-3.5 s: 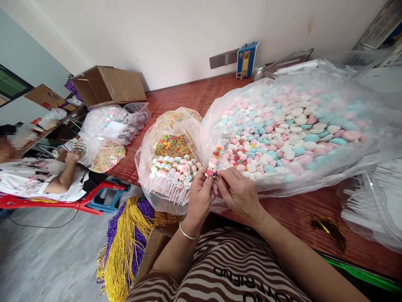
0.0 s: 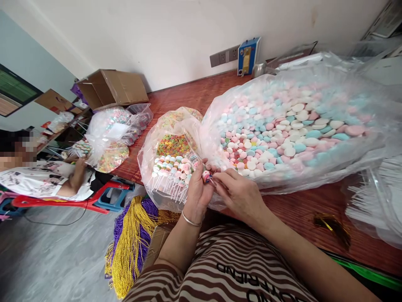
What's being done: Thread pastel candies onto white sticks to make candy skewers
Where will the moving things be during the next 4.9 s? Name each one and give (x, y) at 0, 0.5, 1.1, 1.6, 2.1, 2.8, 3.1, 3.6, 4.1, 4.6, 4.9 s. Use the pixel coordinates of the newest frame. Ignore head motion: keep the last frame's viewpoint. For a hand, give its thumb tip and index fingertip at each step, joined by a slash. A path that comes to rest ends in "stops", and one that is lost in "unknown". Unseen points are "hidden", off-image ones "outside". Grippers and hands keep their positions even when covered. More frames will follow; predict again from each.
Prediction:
pastel candy skewer: (204, 174) (203, 173) (207, 161) (205, 165) (198, 174) (203, 176) (201, 173) (202, 173) (202, 174) (209, 165) (215, 165)
clear printed candy wrapper: (196, 161) (194, 163) (200, 152) (200, 158) (189, 164) (191, 166) (185, 168) (187, 166) (194, 165) (202, 158) (209, 154)
left hand: (201, 160)/(206, 161) (196, 162)/(202, 162) (203, 167)/(196, 163) (210, 175)/(210, 179) (192, 162)/(197, 161) (192, 161)/(200, 164) (189, 168)/(197, 164) (191, 168)/(197, 164) (182, 160)/(197, 159) (217, 170)/(224, 169) (225, 178)/(236, 183)
right hand: (215, 182)/(212, 182) (217, 179)/(216, 183) (220, 182)/(217, 172) (217, 185)/(215, 176) (212, 186)/(212, 185) (213, 186)/(212, 188) (209, 184)/(210, 184) (212, 178)/(216, 184) (216, 173)/(219, 180) (224, 185)/(221, 184) (225, 191)/(221, 182)

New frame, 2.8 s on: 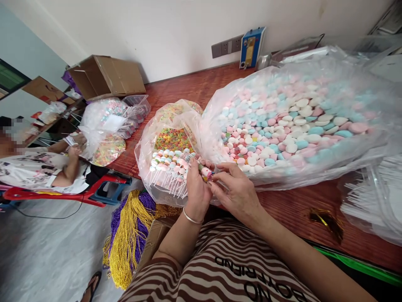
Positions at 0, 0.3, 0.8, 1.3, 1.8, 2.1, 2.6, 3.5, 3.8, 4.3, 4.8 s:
pastel candy skewer: (203, 171) (202, 168) (203, 167) (203, 168) (210, 159) (216, 160) (206, 164) (205, 158) (226, 162) (219, 161) (211, 162)
clear printed candy wrapper: (192, 160) (185, 163) (188, 160) (195, 159) (203, 153) (210, 148) (196, 154) (198, 148) (224, 153) (213, 151) (203, 156)
left hand: (193, 155)/(200, 159) (189, 163)/(197, 159) (192, 162)/(198, 158) (183, 154)/(197, 153) (218, 165)/(225, 164) (227, 174)/(237, 178) (218, 172)/(230, 172) (222, 169)/(226, 181) (237, 181)/(234, 192) (229, 175)/(236, 163) (227, 177)/(238, 172)
right hand: (214, 181)/(212, 183) (209, 179)/(211, 179) (213, 173)/(216, 179) (217, 168)/(220, 175) (224, 181)/(221, 179) (226, 186)/(221, 177) (227, 186)/(224, 177) (241, 178)/(233, 173) (229, 174)/(220, 173) (229, 175)/(229, 178) (231, 173)/(233, 184)

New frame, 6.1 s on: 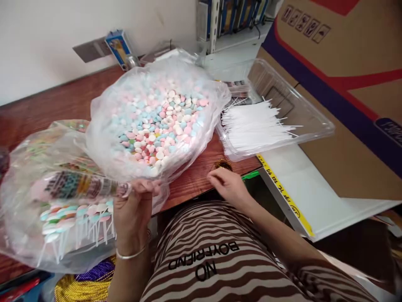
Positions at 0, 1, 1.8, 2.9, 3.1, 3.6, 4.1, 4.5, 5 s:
pastel candy skewer: (82, 186) (180, 159) (195, 154) (194, 158) (197, 165) (193, 160) (212, 184) (189, 162) (182, 168)
clear printed candy wrapper: (74, 185) (180, 157) (196, 151) (195, 155) (199, 162) (194, 155) (215, 185) (188, 161) (182, 166)
gold twist tie: hidden (205, 163) (189, 170) (179, 171) (185, 180) (185, 181) (187, 180) (193, 167) (182, 174)
left hand: (144, 188)/(145, 190) (188, 173)/(191, 177) (191, 172)/(196, 173) (183, 170)/(186, 182) (187, 178)/(185, 191) (188, 176)/(186, 188) (187, 180)/(190, 183) (172, 178)/(189, 182) (168, 202)/(200, 187)
right hand: (208, 177)/(206, 179) (212, 161)/(211, 161) (195, 179)/(186, 174) (189, 175)/(186, 176) (192, 180)/(184, 180) (188, 176)/(187, 173) (192, 184)/(195, 185) (194, 165)/(192, 169) (188, 172)/(188, 178)

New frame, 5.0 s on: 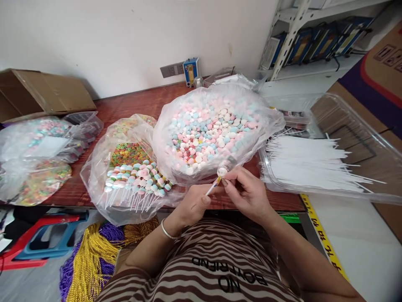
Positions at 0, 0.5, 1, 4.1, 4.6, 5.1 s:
pastel candy skewer: (221, 174) (212, 210) (192, 198) hidden hidden hidden
clear printed candy wrapper: (222, 172) (212, 213) (191, 199) hidden hidden hidden
left hand: (206, 196)/(231, 197) (189, 205)/(230, 205) (170, 185)/(213, 178) unknown
right hand: (225, 180)/(223, 185) (219, 184)/(219, 189) (208, 187)/(204, 191) (187, 214)/(187, 215) (192, 212)/(190, 212) (281, 219)/(263, 216)

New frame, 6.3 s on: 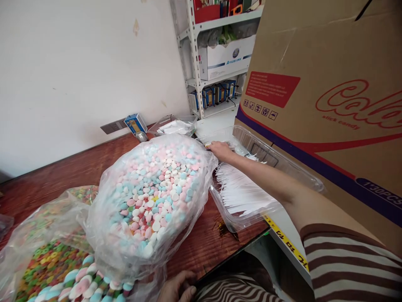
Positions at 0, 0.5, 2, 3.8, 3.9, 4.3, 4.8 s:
clear printed candy wrapper: hidden (220, 136) (147, 279) outside outside outside outside
left hand: (194, 288)/(196, 280) (199, 289)/(203, 282) (154, 280)/(153, 288) outside outside outside outside
right hand: (207, 154)/(208, 149) (214, 127)/(215, 135) (144, 296)/(148, 276) outside unknown

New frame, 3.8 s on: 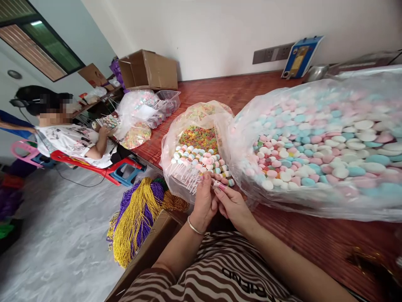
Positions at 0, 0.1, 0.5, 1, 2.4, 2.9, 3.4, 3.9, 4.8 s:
clear printed candy wrapper: (214, 185) (212, 184) (181, 178) (185, 173) (197, 163) (197, 163) (198, 159) (209, 160) (210, 163)
pastel candy skewer: hidden hidden (201, 167) (202, 177) (214, 185) (217, 179) (217, 175) (222, 174) (221, 175)
left hand: (207, 172)/(213, 177) (206, 170)/(210, 176) (169, 167)/(175, 171) (174, 165)/(182, 165) (193, 155)/(200, 165) (202, 154)/(209, 164) (208, 155)/(212, 163) (212, 156)/(219, 160) (211, 149)/(217, 155)

